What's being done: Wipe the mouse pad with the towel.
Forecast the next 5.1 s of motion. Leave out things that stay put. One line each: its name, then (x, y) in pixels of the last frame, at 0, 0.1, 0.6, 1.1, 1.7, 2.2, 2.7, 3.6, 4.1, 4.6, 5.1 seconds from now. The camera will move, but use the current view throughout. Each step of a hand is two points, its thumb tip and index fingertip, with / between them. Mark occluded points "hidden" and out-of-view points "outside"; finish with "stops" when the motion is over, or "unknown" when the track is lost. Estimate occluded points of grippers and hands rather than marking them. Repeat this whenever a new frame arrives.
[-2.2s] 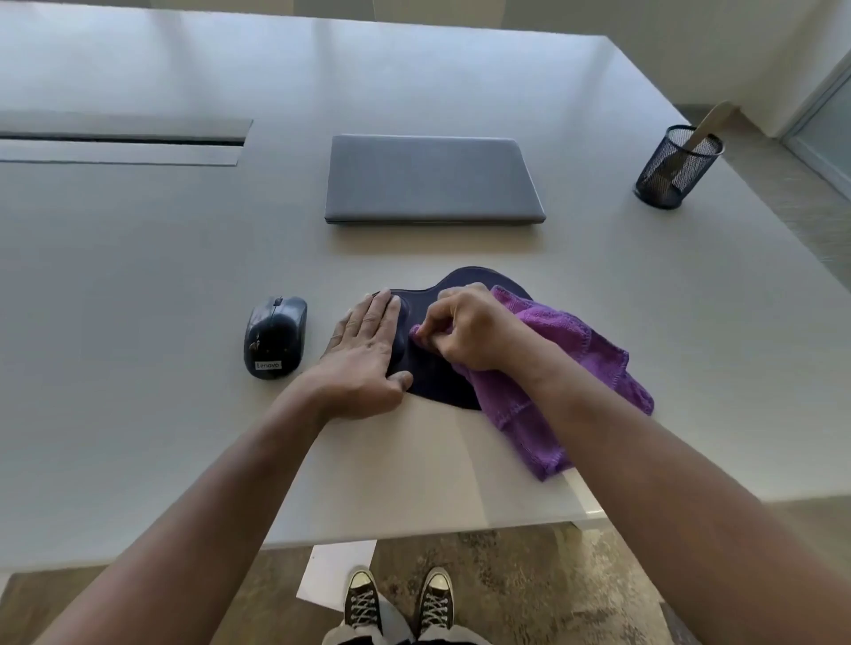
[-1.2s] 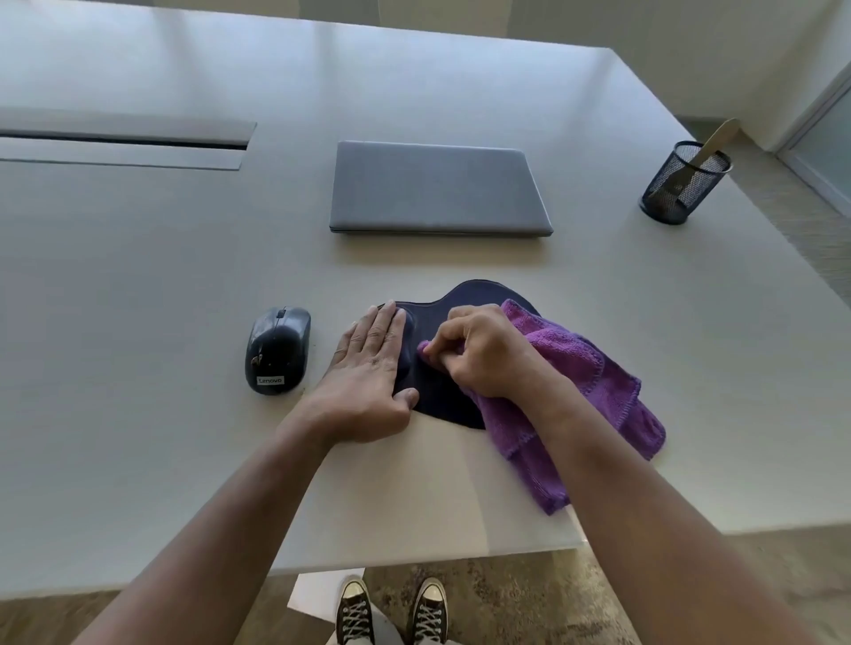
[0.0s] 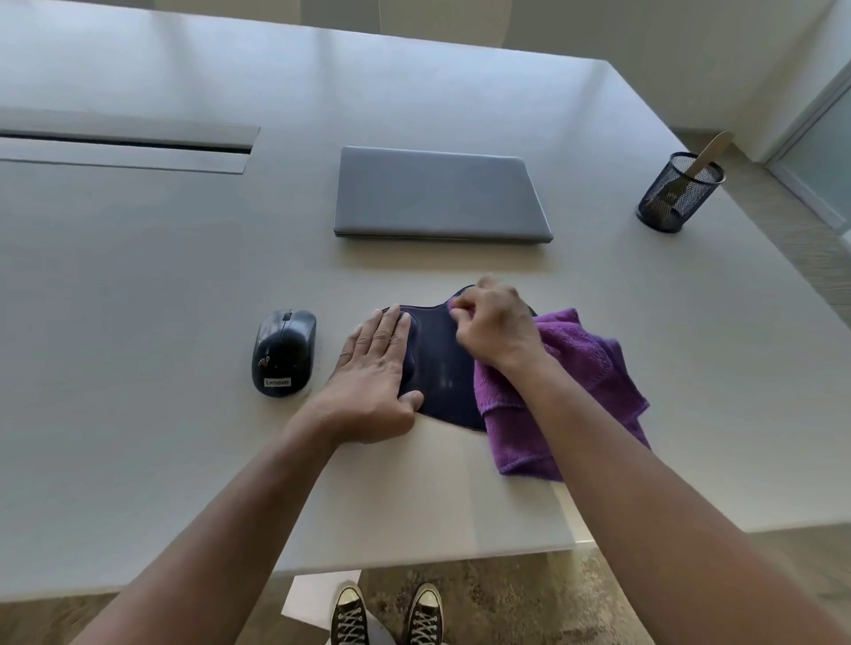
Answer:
purple towel: (556, 394) (550, 390) (551, 398) (563, 381) (563, 378) (571, 382) (561, 402) (644, 374) (635, 365) (598, 364) (567, 356)
right hand: (457, 308)/(453, 309) (431, 321)/(428, 321) (417, 347)/(418, 347) (492, 292)/(483, 292) (487, 307)/(481, 300) (439, 360)/(449, 358) (432, 394)/(427, 392) (533, 396)/(527, 392) (508, 336)/(517, 337) (476, 306)/(477, 308) (455, 300)/(446, 299)

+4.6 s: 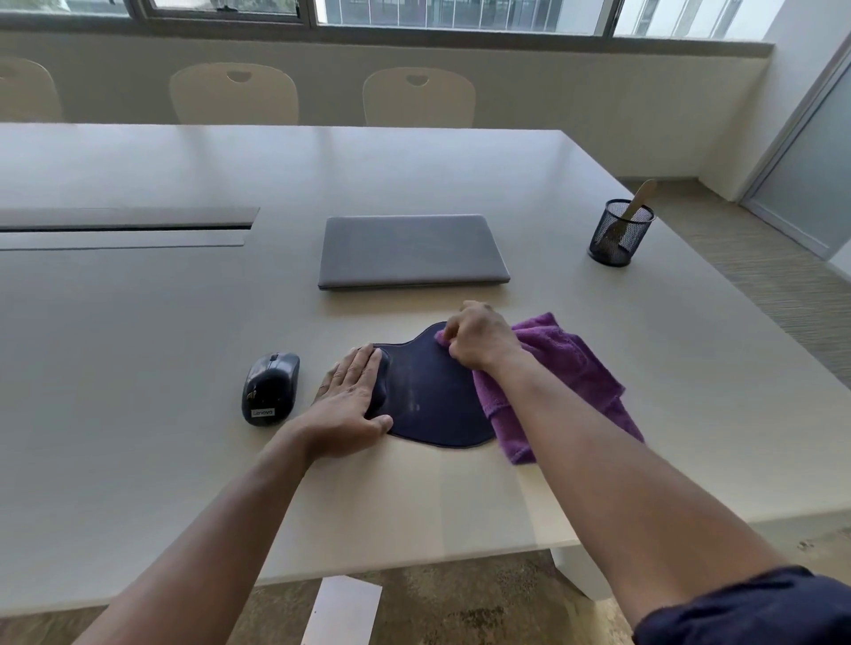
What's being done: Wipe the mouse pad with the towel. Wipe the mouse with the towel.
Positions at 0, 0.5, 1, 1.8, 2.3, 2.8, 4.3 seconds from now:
purple towel: (552, 383) (524, 378) (511, 395) (514, 405) (422, 389) (344, 395) (334, 405)
left hand: (386, 414)/(377, 344) (387, 415)/(376, 344) (393, 414)/(370, 342) (390, 413)/(364, 348) (310, 341)/(307, 310) (255, 399)/(229, 326) (259, 429)/(267, 354)
right hand: (440, 339)/(442, 341) (420, 335)/(414, 335) (404, 416)/(394, 416) (422, 374)/(409, 360) (347, 280)/(323, 279) (261, 302)/(252, 299) (255, 354)/(239, 362)

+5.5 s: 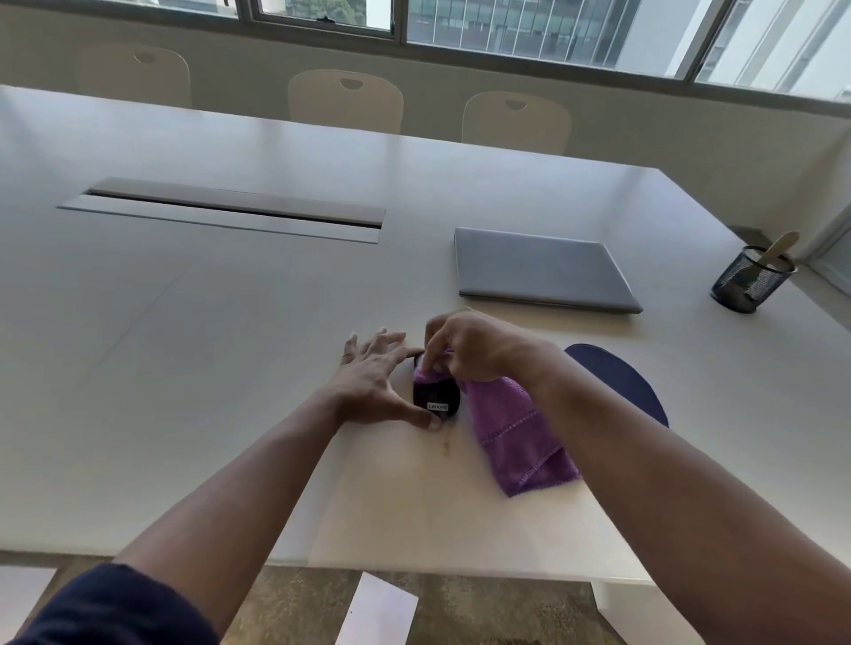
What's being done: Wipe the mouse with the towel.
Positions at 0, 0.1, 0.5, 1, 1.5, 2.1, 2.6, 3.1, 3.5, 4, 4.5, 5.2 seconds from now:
purple towel: (513, 426) (507, 430) (505, 424) (496, 420) (501, 426) (517, 421) (516, 422) (497, 416) (497, 417) (525, 425) (497, 419) (491, 430)
right hand: (431, 362)/(415, 370) (423, 364)/(408, 373) (423, 358)/(413, 362) (419, 361)/(402, 365) (425, 363)/(411, 371) (445, 350)/(434, 348) (442, 370)/(432, 357) (428, 355)/(409, 357) (430, 351)/(408, 358) (446, 377)/(426, 387) (431, 348)/(414, 354) (412, 377)/(400, 382)

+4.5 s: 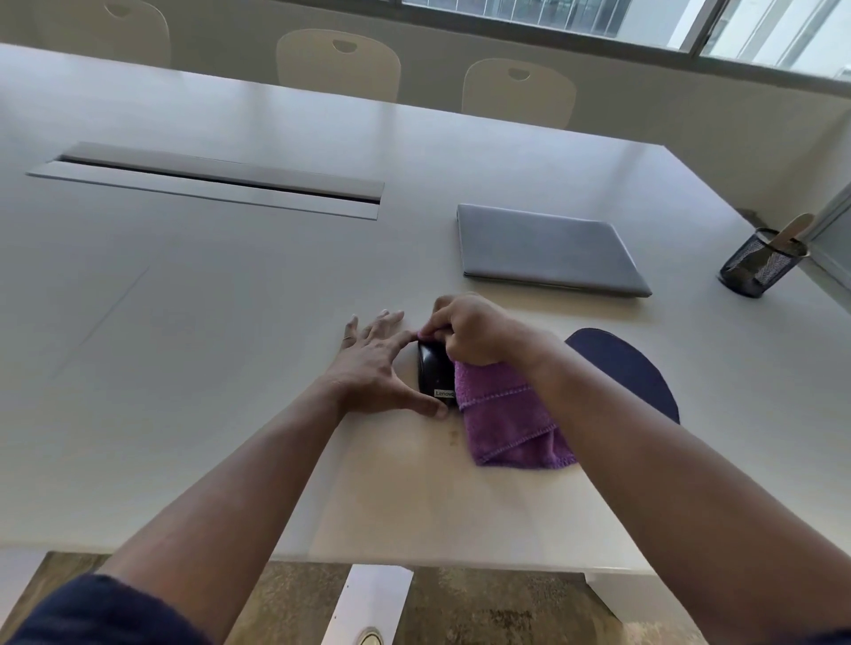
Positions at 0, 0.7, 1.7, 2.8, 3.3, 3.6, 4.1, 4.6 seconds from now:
purple towel: (505, 407) (501, 419) (533, 429) (495, 409) (501, 405) (499, 408) (499, 398) (505, 424)
right hand: (437, 332)/(419, 338) (418, 363)/(405, 367) (450, 368)/(455, 365) (422, 346)/(414, 342) (417, 353)/(426, 324) (416, 363)/(424, 329) (433, 329)/(438, 313) (419, 382)/(407, 365)

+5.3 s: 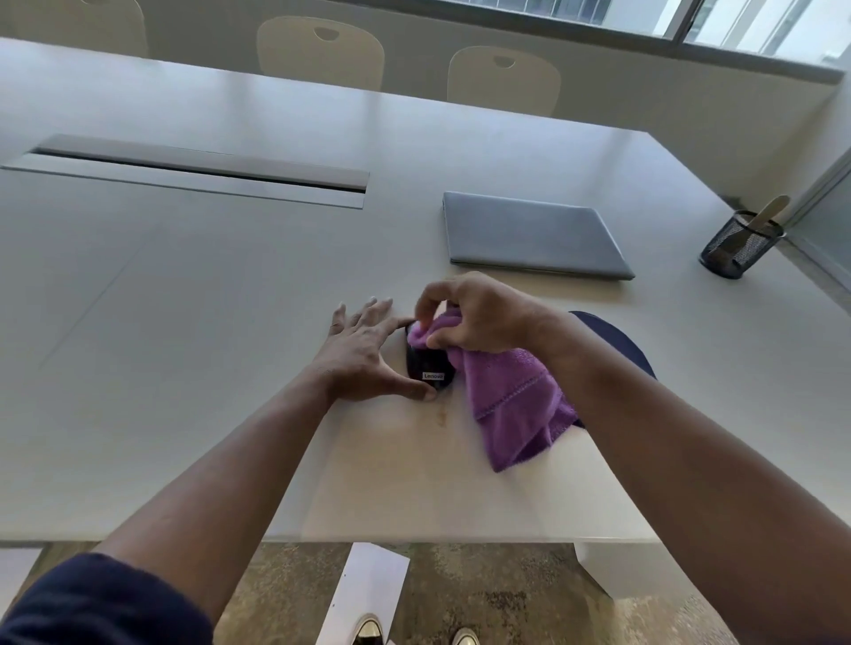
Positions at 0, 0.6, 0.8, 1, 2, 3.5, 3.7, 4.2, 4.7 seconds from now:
purple towel: (511, 394) (532, 414) (530, 416) (529, 418) (521, 421) (484, 388) (494, 394) (507, 400) (512, 379)
right hand: (426, 344)/(419, 327) (461, 391)/(455, 375) (450, 395)/(444, 375) (451, 391)/(442, 373) (441, 392)/(443, 378) (422, 313)/(414, 315) (412, 342)/(409, 334) (426, 354)/(421, 339) (451, 289)/(450, 286)

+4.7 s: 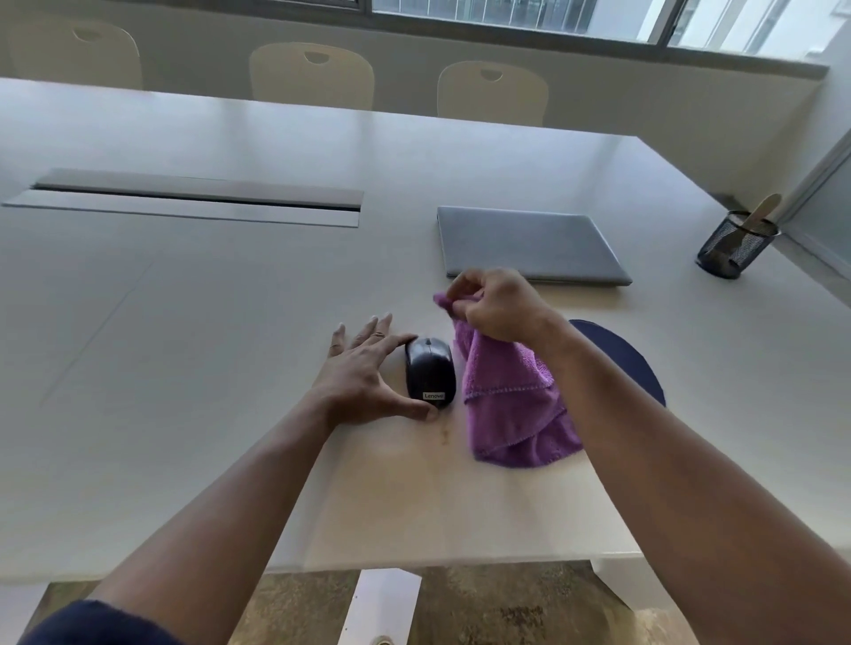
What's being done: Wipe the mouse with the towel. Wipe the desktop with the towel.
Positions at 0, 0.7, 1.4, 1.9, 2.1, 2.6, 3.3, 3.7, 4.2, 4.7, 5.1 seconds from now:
purple towel: (513, 394) (513, 381) (435, 333) (443, 360) (439, 392) (428, 409) (447, 434) (522, 514) (676, 596) (675, 520) (659, 506)
black computer mouse: (431, 372) (400, 354) (385, 366) (376, 369) (361, 357) stops
left hand: (434, 412)/(417, 332) (405, 397)/(390, 317) (387, 409)/(377, 326) (379, 408)/(371, 329) (365, 397)/(352, 318) (359, 400)/(348, 324) (378, 426)/(321, 354) (381, 428)/(337, 366) (431, 444)/(408, 392) (524, 379)/(501, 367) (530, 369)/(510, 378)
right hand: (448, 305)/(447, 303) (498, 334)/(466, 316) (440, 351)/(428, 311) (448, 355)/(432, 354) (452, 383)/(422, 375) (442, 412)/(405, 395) (467, 431)/(427, 421) (529, 517)/(489, 497) (684, 581)/(634, 576) (682, 511)/(624, 469) (659, 491)/(640, 486)

